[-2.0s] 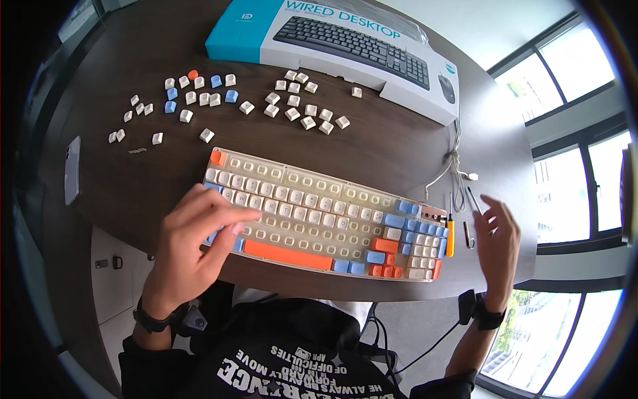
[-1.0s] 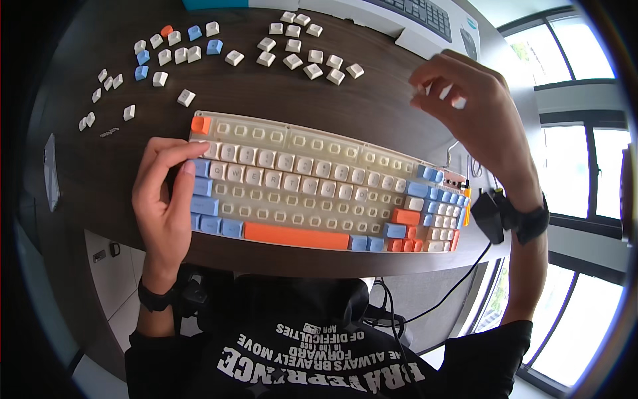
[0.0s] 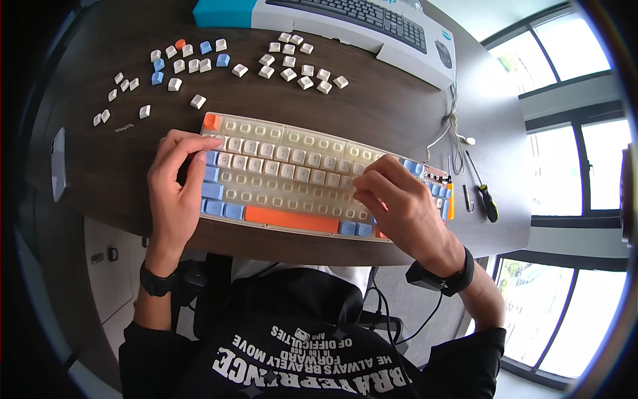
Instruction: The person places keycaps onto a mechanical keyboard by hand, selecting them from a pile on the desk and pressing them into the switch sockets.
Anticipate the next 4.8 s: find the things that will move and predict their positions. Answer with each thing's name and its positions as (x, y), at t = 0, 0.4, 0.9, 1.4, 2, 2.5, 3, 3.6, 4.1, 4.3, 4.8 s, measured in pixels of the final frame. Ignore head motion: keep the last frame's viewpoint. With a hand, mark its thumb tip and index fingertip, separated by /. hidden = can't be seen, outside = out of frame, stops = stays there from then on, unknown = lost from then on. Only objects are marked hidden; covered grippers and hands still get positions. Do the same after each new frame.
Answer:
right hand: (361, 197)/(362, 188) (363, 191)/(363, 182) (366, 202)/(360, 195) (371, 203)/(361, 188) (372, 193)/(367, 183) (367, 192)/(368, 183) (368, 192)/(365, 189) (371, 197)/(364, 190) (361, 191)/(362, 192) (361, 192)/(363, 193) (370, 215)/(364, 185)

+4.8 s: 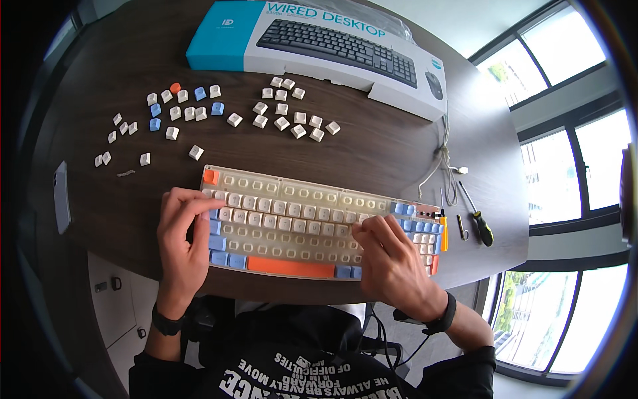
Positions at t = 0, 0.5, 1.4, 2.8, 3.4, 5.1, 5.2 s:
white keycap: (317, 135) (317, 135) (317, 135) (328, 151) (363, 201) (366, 229) (366, 228)
right hand: (364, 255)/(358, 229) (367, 250)/(361, 232) (368, 250)/(359, 238) (334, 154)/(326, 142) (355, 215)/(364, 199) (367, 238)/(370, 229) (369, 237)/(371, 227)

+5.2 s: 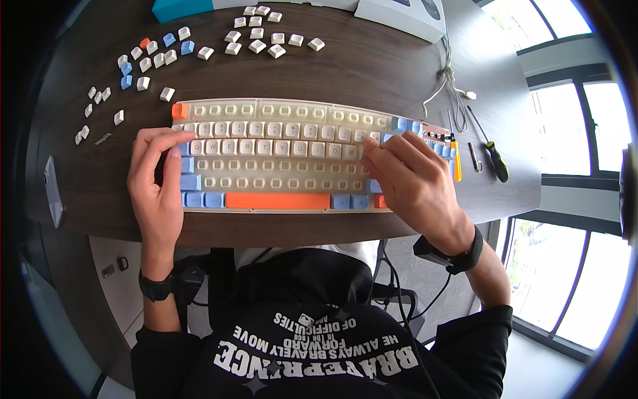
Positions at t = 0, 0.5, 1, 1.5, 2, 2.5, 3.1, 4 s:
white keycap: (316, 44) (316, 44) (316, 44) (316, 44) (316, 44) (316, 44) (319, 52) (385, 94)
right hand: (370, 163)/(371, 151) (379, 166)/(374, 147) (376, 167)/(370, 145) (378, 167)/(371, 148) (384, 170)/(374, 137) (385, 161)/(378, 141) (322, 59)/(329, 51) (382, 96)/(381, 98)

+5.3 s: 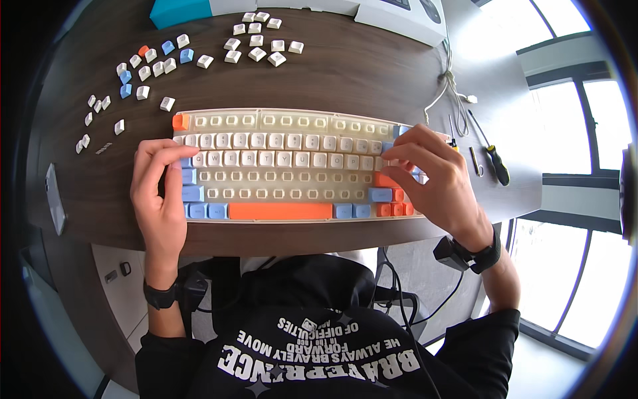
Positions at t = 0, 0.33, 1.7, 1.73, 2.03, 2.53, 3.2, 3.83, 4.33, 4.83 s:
left hand: (174, 161)/(187, 156) (173, 169)/(190, 161) (173, 164)/(188, 159) (173, 164)/(188, 159) (176, 168)/(193, 158) (179, 167)/(197, 158) (179, 170)/(199, 158) (186, 166)/(203, 153) (81, 148)/(78, 125) (88, 147)/(84, 135)
right hand: (388, 171)/(389, 159) (387, 176)/(389, 165) (386, 175)/(392, 170) (386, 175)/(390, 171) (393, 186)/(390, 180) (388, 198)/(388, 186) (371, 213)/(381, 172) (364, 221)/(379, 165) stops

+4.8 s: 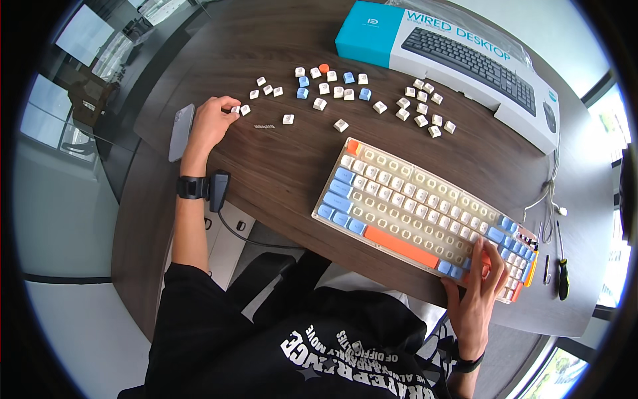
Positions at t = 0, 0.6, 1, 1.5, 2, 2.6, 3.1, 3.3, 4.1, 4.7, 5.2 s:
white keycap: (235, 110) (348, 188) (355, 195) (355, 194) (357, 195) (355, 197) (354, 194) (358, 191) stops
white keycap: (278, 91) (278, 91) (278, 91) (278, 91) (278, 91) (278, 91) (278, 91) (278, 91) (273, 90) (356, 184) (361, 212)
left hand: (237, 114)/(237, 102) (344, 195)/(348, 179) (347, 201)/(355, 193) (345, 201)/(357, 190) (344, 200)/(357, 190) (339, 210)/(355, 196) (327, 217)/(353, 198) (324, 188)/(347, 173) (269, 95)/(271, 87) (349, 192)/(362, 174) (357, 219)/(366, 205)

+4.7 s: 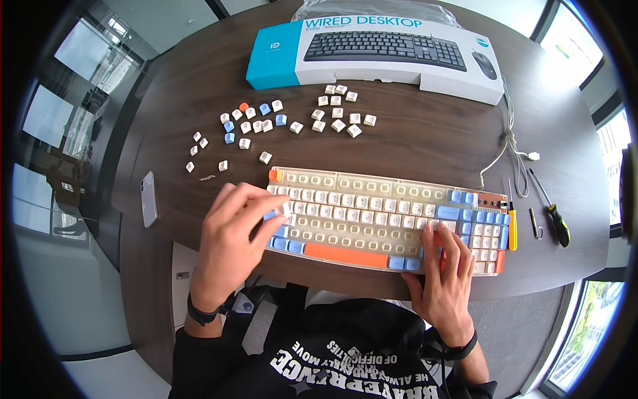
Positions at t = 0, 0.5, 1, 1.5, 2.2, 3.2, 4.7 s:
white keycap: (286, 208) (305, 230) (301, 219) (301, 216) (306, 214) (313, 214) (306, 221)
white keycap: (223, 166) (223, 166) (223, 166) (223, 166) (223, 166) (223, 166) (228, 178)
left hand: (280, 217)/(283, 199) (301, 239)/(303, 224) (299, 226)/(300, 214) (298, 222)/(300, 216) (302, 222)/(301, 215) (294, 243)/(305, 216) (229, 183)/(231, 170)
right hand: (407, 274)/(429, 229) (411, 268)/(430, 224) (412, 269)/(430, 225) (411, 269)/(429, 225) (414, 267)/(431, 224) (420, 266)/(434, 225) (412, 273)/(430, 230)

